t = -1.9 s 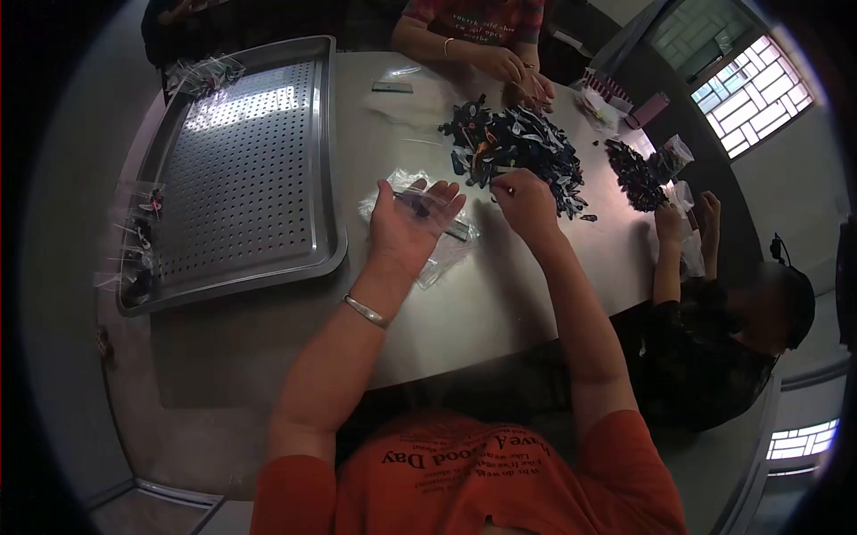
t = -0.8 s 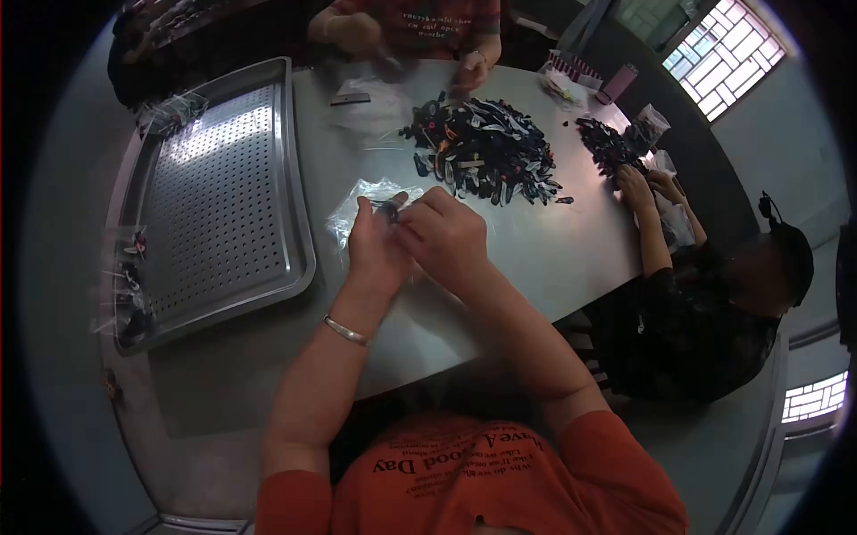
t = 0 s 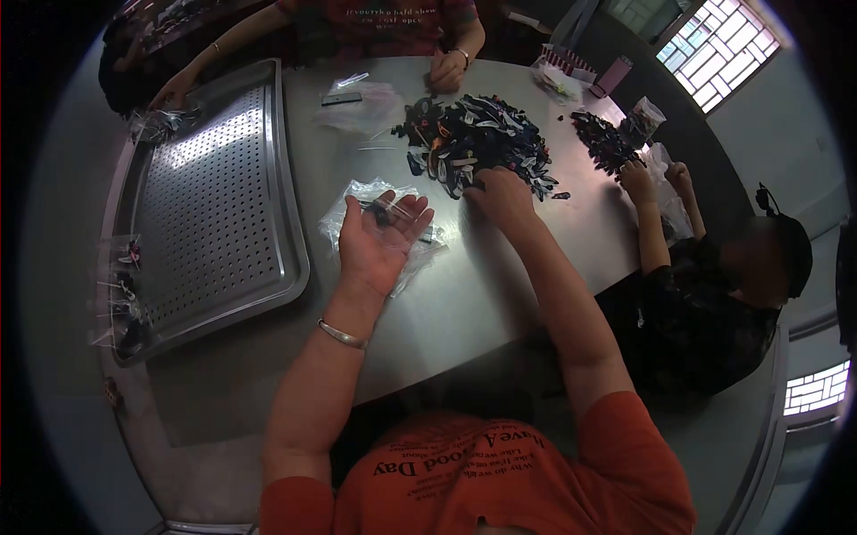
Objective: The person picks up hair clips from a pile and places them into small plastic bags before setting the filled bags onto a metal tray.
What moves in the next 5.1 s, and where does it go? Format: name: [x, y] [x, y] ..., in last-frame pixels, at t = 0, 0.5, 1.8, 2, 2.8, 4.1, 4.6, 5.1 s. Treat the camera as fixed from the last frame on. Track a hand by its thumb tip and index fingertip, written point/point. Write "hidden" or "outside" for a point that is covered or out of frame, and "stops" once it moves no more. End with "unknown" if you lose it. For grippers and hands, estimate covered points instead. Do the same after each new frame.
small clear plastic bag: [386, 214] [381, 212] [394, 185] [344, 199] [126, 234] hidden hidden hidden
small clear plastic bag: hidden hidden hidden hidden hidden [374, 211] [386, 194] [419, 200]
flat rectangular metal weight: [423, 239] [423, 239] [423, 239] [423, 239] [409, 229] [426, 211] [419, 230] [432, 231]
left hand: [347, 195]/[391, 197] [344, 195]/[386, 196] [422, 251]/[411, 252] [362, 229]/[334, 178] [113, 206]/[112, 211] [368, 236]/[362, 236] [353, 215]/[350, 215] [395, 217]/[391, 212]
right hand: [470, 195]/[480, 184] [482, 195]/[484, 182] [392, 137]/[377, 125] [360, 167]/[339, 149] [437, 249]/[436, 235] [421, 218]/[429, 209] [413, 238]/[417, 222] [458, 192]/[446, 198]

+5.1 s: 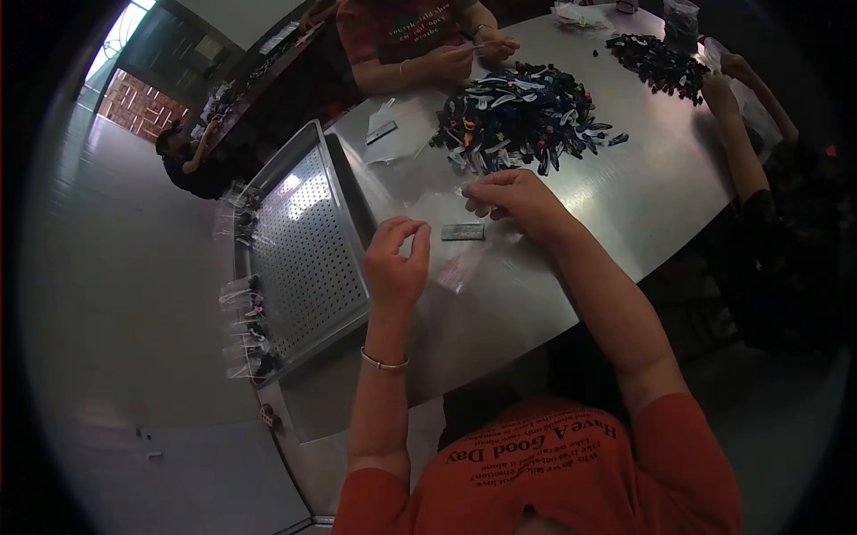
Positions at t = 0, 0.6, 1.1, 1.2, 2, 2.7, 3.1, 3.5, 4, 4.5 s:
small clear plastic bag: [439, 209] [443, 208] [463, 207] [463, 207] [443, 212] [441, 218] [444, 223] [434, 224] [430, 232] [425, 239]
left hand: [422, 231]/[418, 228] [421, 202]/[408, 194] [448, 200]/[459, 212] [447, 201]/[459, 214] [419, 207]/[437, 205] [427, 210]/[452, 215] [422, 206]/[455, 203] [404, 211]/[430, 192] [400, 213]/[427, 197] [393, 219]/[412, 215]
right hand: [471, 188]/[469, 195] [474, 194]/[474, 196] [467, 186]/[476, 192] [466, 187]/[476, 195] [460, 211]/[459, 199] [464, 214]/[451, 188] [460, 212]/[451, 199] [457, 225]/[451, 214] [453, 233]/[446, 222] [513, 166]/[517, 153]

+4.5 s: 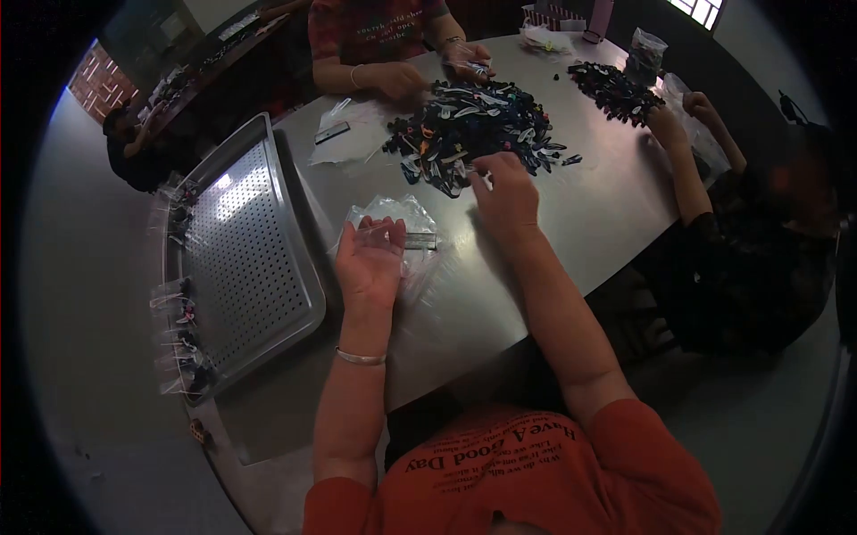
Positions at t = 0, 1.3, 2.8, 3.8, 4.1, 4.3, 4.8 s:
gray hair clip: [477, 174] [489, 187] [364, 237] [374, 240] hidden hidden hidden
dark hair clip: hidden hidden [461, 183] [393, 244] [383, 236] hidden hidden
left hand: [346, 222]/[366, 220] [341, 223]/[372, 217] [334, 232]/[369, 217] [342, 235]/[383, 218] stops
right hand: [474, 177]/[480, 164] [497, 194]/[500, 201] [458, 189]/[463, 173] [399, 250]/[385, 236] [403, 231]/[400, 218] [499, 172]/[495, 159] [496, 162]/[496, 154]

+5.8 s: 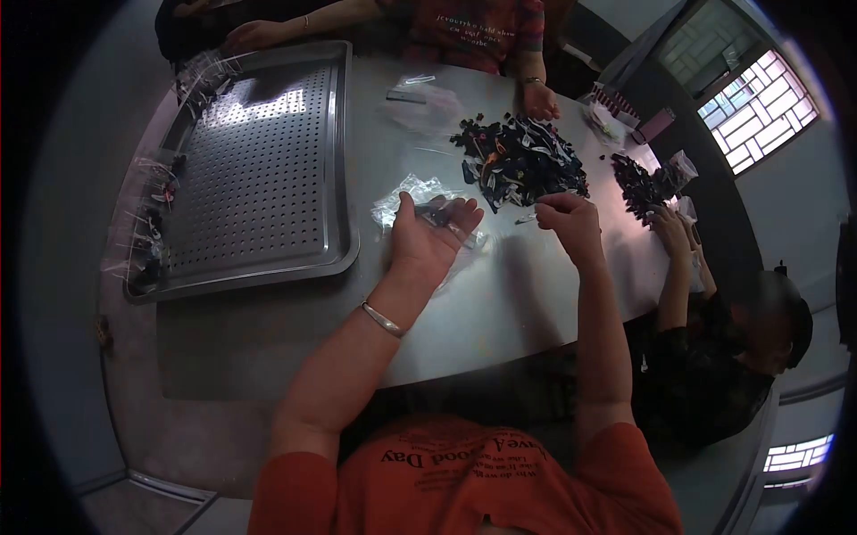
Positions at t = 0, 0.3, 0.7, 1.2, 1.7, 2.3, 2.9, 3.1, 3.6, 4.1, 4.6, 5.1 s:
small clear plastic bag: [446, 221] [443, 222] [444, 222] [445, 224] [443, 223] [448, 219] [487, 192] [488, 201] [272, 140] [193, 142] [176, 142] hidden
dark hair clip: hidden hidden [558, 208] [566, 210] [540, 209] [452, 212] hidden hidden hidden hidden hidden hidden
left hand: [402, 192]/[443, 199] [401, 191]/[444, 198] [402, 191]/[445, 198] [400, 190]/[443, 198] [399, 194]/[445, 199] [403, 195]/[435, 201] [461, 196]/[436, 162] [495, 245]/[489, 173] [277, 127]/[276, 130] [185, 128]/[181, 134] [169, 127]/[153, 124] [319, 137]/[304, 116]
right hand: [540, 207]/[539, 201] [576, 207]/[575, 201] [561, 213]/[565, 207] [566, 208]/[568, 203] [541, 212]/[542, 211] [484, 225]/[495, 207] [508, 179]/[502, 151] [505, 184]/[496, 156] [530, 212]/[528, 193] [500, 240]/[500, 231] [498, 241]/[498, 234] [478, 243]/[479, 230]

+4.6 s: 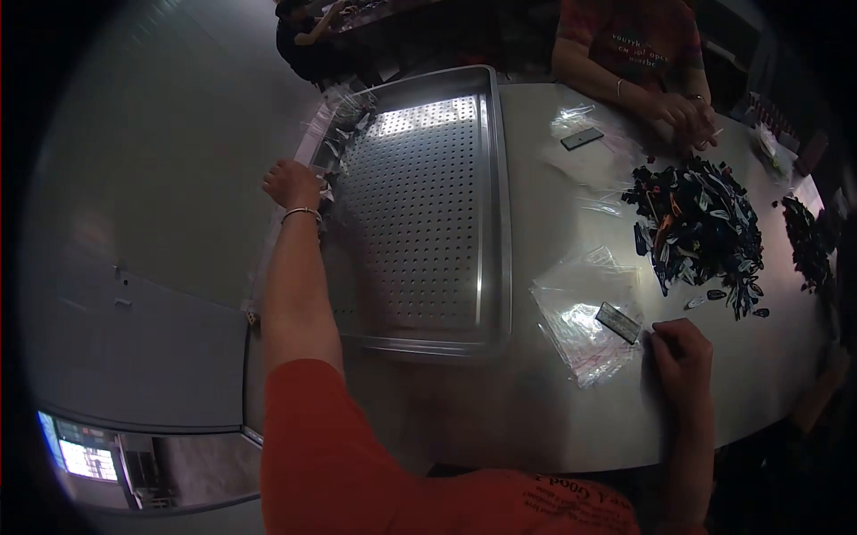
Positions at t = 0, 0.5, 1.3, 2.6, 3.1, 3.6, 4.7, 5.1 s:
small clear plastic bag: hidden hidden [592, 298] [623, 296] [632, 324] [631, 318] [593, 323] [580, 323]
left hand: [306, 171]/[286, 168] [465, 207]/[445, 181] [583, 321]/[576, 316] [602, 303]/[582, 271] [629, 322]/[628, 332] [620, 317]/[617, 323] [572, 282]/[607, 276] [563, 272]/[587, 251]
right hand: [660, 338]/[661, 330] [636, 351]/[639, 337] [626, 337]/[631, 316] [655, 306]/[648, 304] [656, 308]/[648, 311] [661, 311]/[650, 317] [597, 365]/[607, 326] [584, 378]/[594, 327]

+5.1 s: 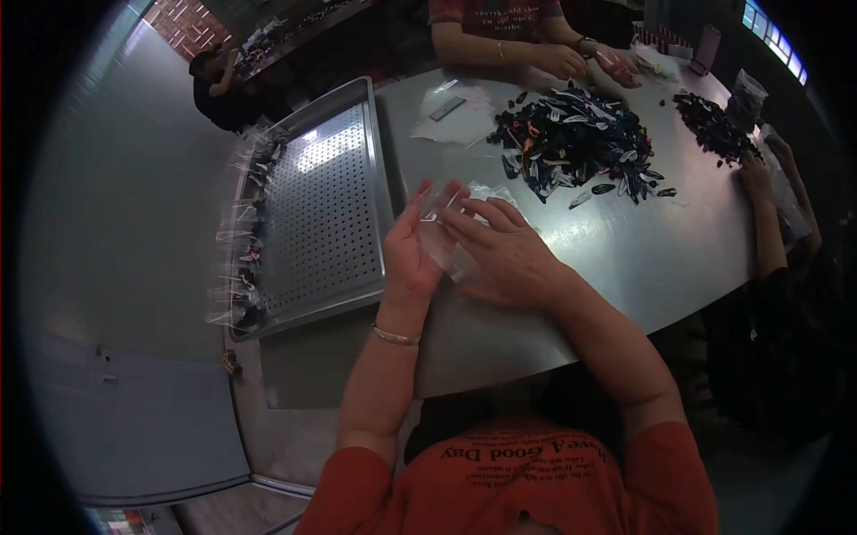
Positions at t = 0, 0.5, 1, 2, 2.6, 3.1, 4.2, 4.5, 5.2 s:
white hair clip: hidden hidden hidden [549, 192] [545, 197] [482, 240] [448, 227] stops
left hand: [417, 200]/[435, 180] [426, 199]/[445, 191] [415, 202]/[438, 200] [421, 204]/[445, 209] [419, 207]/[447, 207] [417, 215]/[453, 206] [409, 218]/[446, 204] [417, 214]/[455, 205] [417, 215]/[457, 208]
right hand: [470, 280]/[452, 230] [464, 277]/[446, 223] [488, 253]/[479, 214] [564, 195]/[563, 181] [565, 200]/[553, 193] [498, 242]/[489, 235] [495, 211]/[498, 204] [566, 205]/[568, 194] [535, 217]/[538, 214]

